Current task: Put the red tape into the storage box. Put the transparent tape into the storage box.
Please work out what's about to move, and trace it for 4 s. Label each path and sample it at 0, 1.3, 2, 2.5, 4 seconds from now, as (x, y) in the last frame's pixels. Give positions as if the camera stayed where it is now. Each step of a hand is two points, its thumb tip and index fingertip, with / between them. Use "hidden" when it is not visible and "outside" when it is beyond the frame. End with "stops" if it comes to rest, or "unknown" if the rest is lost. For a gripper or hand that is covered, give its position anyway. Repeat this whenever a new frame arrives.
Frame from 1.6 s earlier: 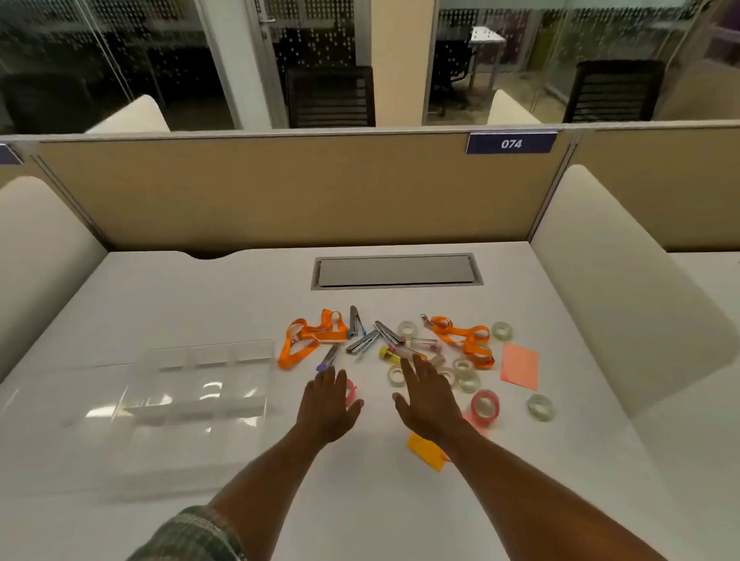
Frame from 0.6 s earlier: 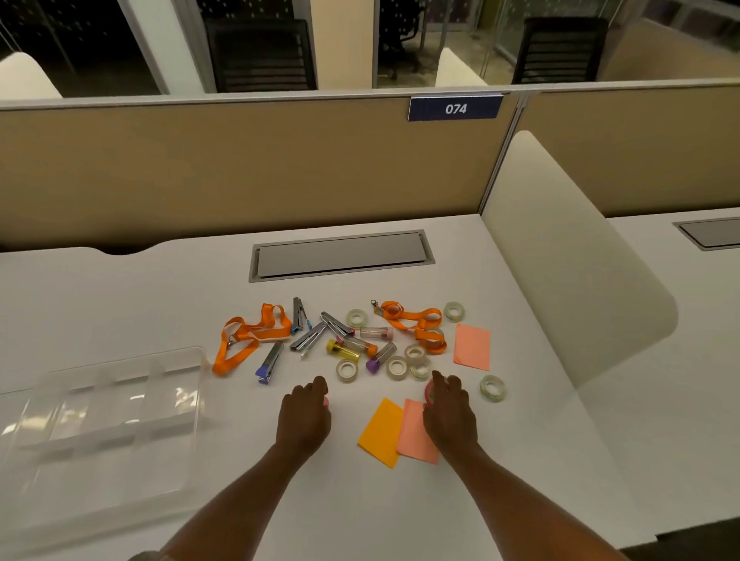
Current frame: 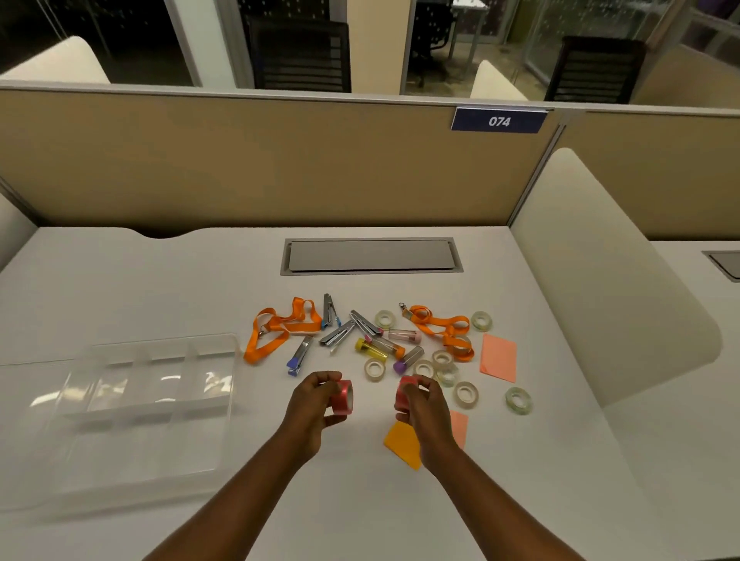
red tape roll: (343, 398) (189, 453) (199, 458) (205, 461) (205, 461)
red tape roll: (405, 393) (199, 420) (220, 424) stops
transparent tape roll: (375, 369) (375, 369) (375, 369) (375, 369) (267, 407)
transparent tape roll: (465, 394) (465, 394) (465, 394) (465, 394) (304, 393)
left hand: (339, 387)/(338, 375) (193, 468)/(189, 454) (241, 455)/(230, 437) (374, 414)/(366, 382) (250, 396)/(275, 399)
right hand: (404, 384)/(408, 379) (210, 432)/(214, 394) (251, 423)/(281, 389) (400, 402)/(414, 385) (310, 382)/(286, 389)

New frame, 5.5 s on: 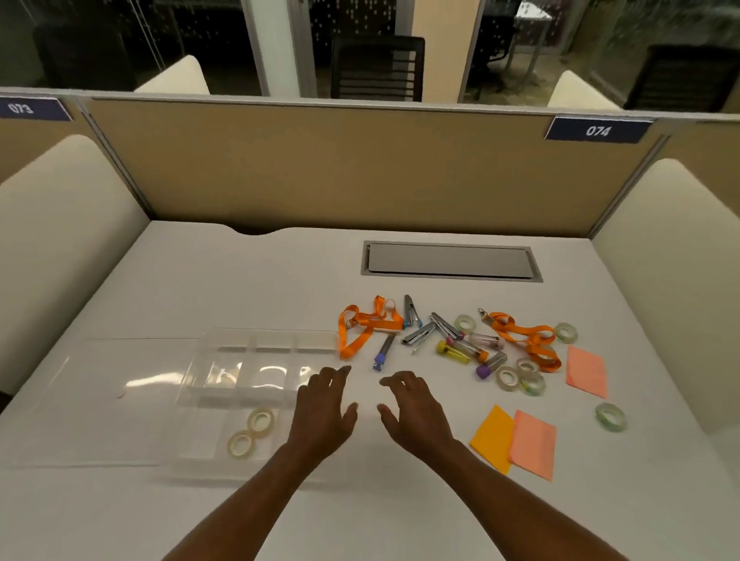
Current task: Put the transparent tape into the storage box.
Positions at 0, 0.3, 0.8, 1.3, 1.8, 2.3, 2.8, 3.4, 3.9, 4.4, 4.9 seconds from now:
greenish transparent tape roll: (610, 416) (610, 416) (584, 408) (553, 399) (498, 397) (465, 395) (377, 399) (243, 433) (254, 424) hidden hidden
greenish transparent tape roll: (532, 383) (532, 383) (532, 383) (532, 383) (532, 387) (473, 386) (410, 386) (259, 413) (272, 407) hidden hidden
left hand: (363, 404)/(351, 368) (444, 405)/(435, 370) (502, 422)/(491, 393) (551, 423)/(530, 375) (518, 406)/(493, 383) (485, 392)/(458, 392) (384, 398)/(372, 379) (265, 445)/(237, 415) (269, 427)/(260, 398) (400, 397)/(391, 371) (519, 401)/(512, 379)
right hand: (383, 404)/(386, 379) (474, 413)/(478, 388) (589, 425)/(610, 399) (545, 393)/(550, 395) (536, 400)/(535, 386) (518, 388)/(523, 400) (401, 384)/(402, 372) (258, 427)/(248, 395) (267, 413)/(265, 386) (403, 390)/(403, 367) (535, 395)/(537, 376)

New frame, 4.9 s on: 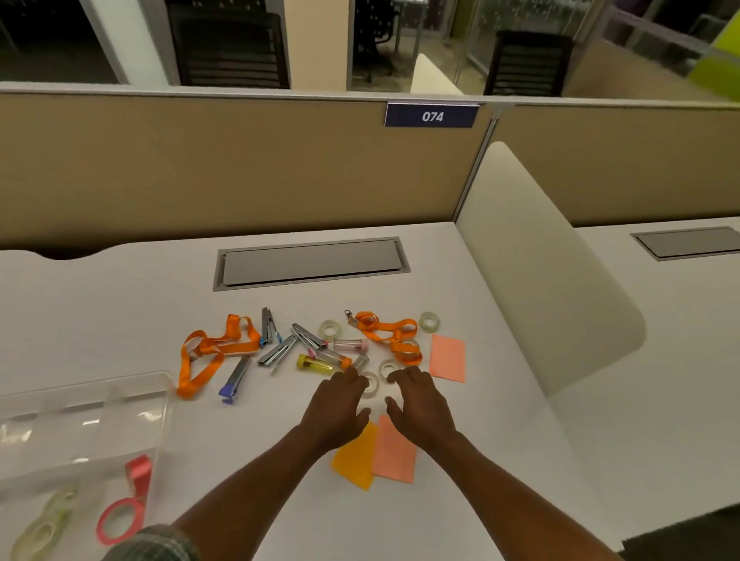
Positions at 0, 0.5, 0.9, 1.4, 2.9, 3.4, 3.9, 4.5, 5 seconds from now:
transparent tape roll: (369, 384) (369, 384) (362, 387) (352, 391) (40, 527) hidden hidden hidden hidden
greenish transparent tape roll: (429, 322) (429, 322) (422, 324) (411, 328) (39, 527) hidden hidden hidden hidden
left hand: (370, 411)/(365, 387) (362, 436)/(359, 411) (356, 440)/(359, 421) (364, 398)/(355, 373) outside/(11, 507) (124, 492)/(130, 450) (282, 432)/(288, 400) (371, 408)/(375, 384) (391, 398)/(393, 370)
right hand: (387, 400)/(391, 378) (431, 347)/(435, 320) (432, 333)/(421, 312) (405, 332)/(413, 315) (19, 556)/(29, 505) (148, 468)/(161, 436) (330, 411)/(339, 393) (421, 363)/(415, 342) (406, 341)/(406, 340)

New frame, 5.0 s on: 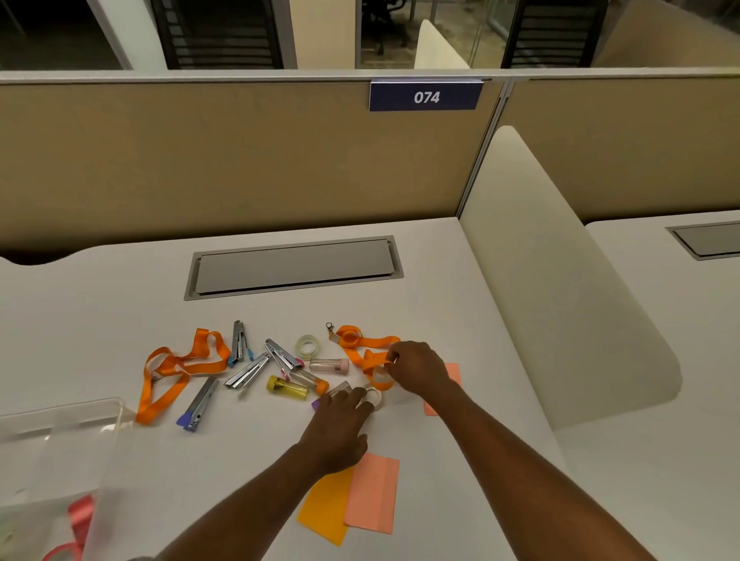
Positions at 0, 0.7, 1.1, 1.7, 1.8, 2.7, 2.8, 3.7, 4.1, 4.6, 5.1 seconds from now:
transparent tape roll: (372, 398) (370, 406) (333, 425) (263, 462) (217, 467) outside outside hidden hidden hidden hidden
transparent tape roll: (382, 376) (378, 384) (362, 405) (289, 431) (241, 444) outside outside hidden hidden hidden hidden
transparent tape roll: (308, 346) (308, 346) (308, 346) (308, 346) (308, 346) (308, 346) (308, 346) (308, 346) (308, 346) (308, 346) (297, 363)
orange lanyard with metal clip: (368, 348) (377, 335) stops
left hand: (367, 434)/(373, 399) (365, 444)/(370, 417) (353, 458)/(355, 441) (248, 468)/(252, 457) (203, 472)/(204, 468) outside outside (137, 483)/(140, 472) (259, 436)/(260, 428) (313, 378)/(308, 363) (318, 350)/(307, 333)
right hand: (389, 364)/(391, 362) (390, 372)/(398, 360) (371, 418)/(364, 399) (295, 429)/(290, 432) (254, 439)/(248, 445) outside outside (144, 493)/(158, 488) (273, 439)/(282, 439) (344, 387)/(347, 381) (353, 368)/(358, 357)

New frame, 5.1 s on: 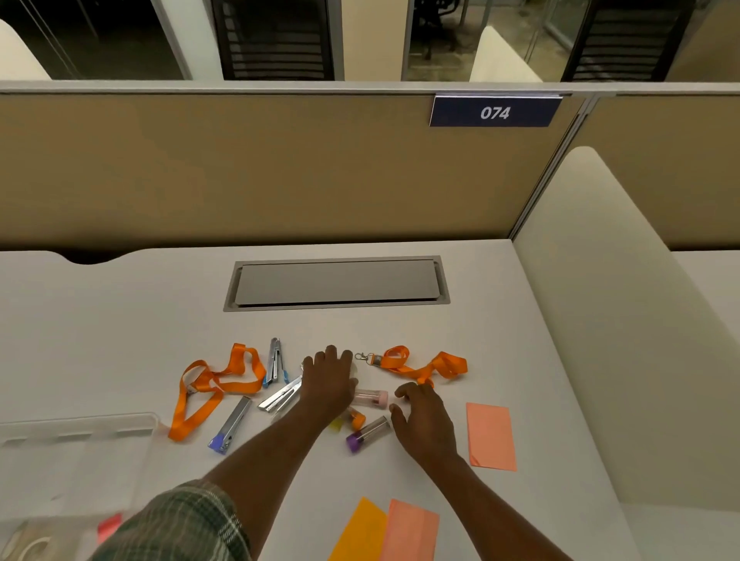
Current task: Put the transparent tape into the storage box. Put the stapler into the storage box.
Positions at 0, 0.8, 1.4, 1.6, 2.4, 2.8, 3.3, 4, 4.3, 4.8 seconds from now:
transparent tape roll: (333, 392) (309, 428) outside outside (39, 558) (34, 554) stops
dark blue and silver stapler: (230, 425) (230, 425) (230, 425) (230, 425) (230, 425) (230, 425) (222, 433) (210, 444) (189, 474) (166, 468)
white and silver stapler: (280, 398) (280, 398) (280, 398) (280, 398) (280, 398) (280, 398) (280, 398) (265, 409) (256, 420) (223, 479)
left hand: (356, 378)/(344, 358) (320, 446)/(308, 414) outside/(86, 557) outside outside/(28, 539) (192, 480)/(186, 441) (238, 427)/(233, 409) (202, 442)/(201, 442) (182, 481)/(174, 448) (130, 482)/(139, 475)
right hand: (393, 403)/(398, 390) (351, 472)/(372, 426) (216, 558)/(248, 494) (208, 553)/(246, 491) (202, 556)/(241, 495) (242, 519)/(260, 492) (285, 431)/(292, 415) (270, 418)/(260, 396) (248, 435)/(250, 409) (218, 459)/(206, 469)

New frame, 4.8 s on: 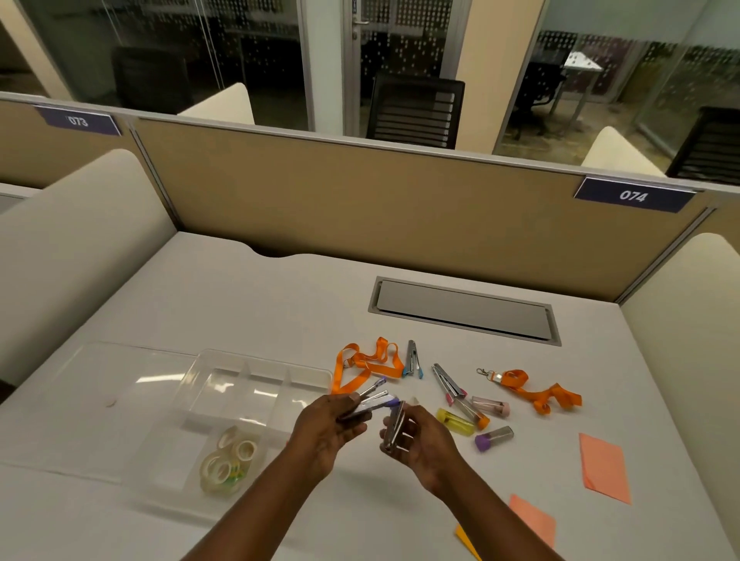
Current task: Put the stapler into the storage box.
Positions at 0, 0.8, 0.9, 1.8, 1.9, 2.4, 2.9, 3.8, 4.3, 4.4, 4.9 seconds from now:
dark blue and silver stapler: (370, 403) (288, 415) (278, 406) (166, 429) (169, 434) (174, 439) (178, 444) (178, 444) (178, 444) (178, 444) hidden
white and silver stapler: (395, 428) (332, 420) (322, 414) (185, 439) (178, 449) (193, 460) (194, 445) (194, 445) (194, 445) (194, 445) hidden
left hand: (357, 401)/(356, 401) (277, 415)/(289, 402) (274, 409)/(280, 394) (161, 440)/(162, 419) (162, 442)/(163, 424) (177, 435)/(178, 429) (257, 408)/(258, 402) (435, 396)/(425, 386) (426, 373)/(410, 353) (426, 371)/(404, 353) (432, 369)/(409, 356)
right hand: (404, 408)/(389, 415) (322, 398)/(322, 397) (312, 395)/(318, 389) (165, 423)/(167, 417) (161, 429)/(165, 422) (189, 424)/(191, 430) (255, 401)/(259, 405) (459, 413)/(458, 414) (447, 385)/(460, 371) (443, 386)/(459, 376) (447, 378)/(458, 375)

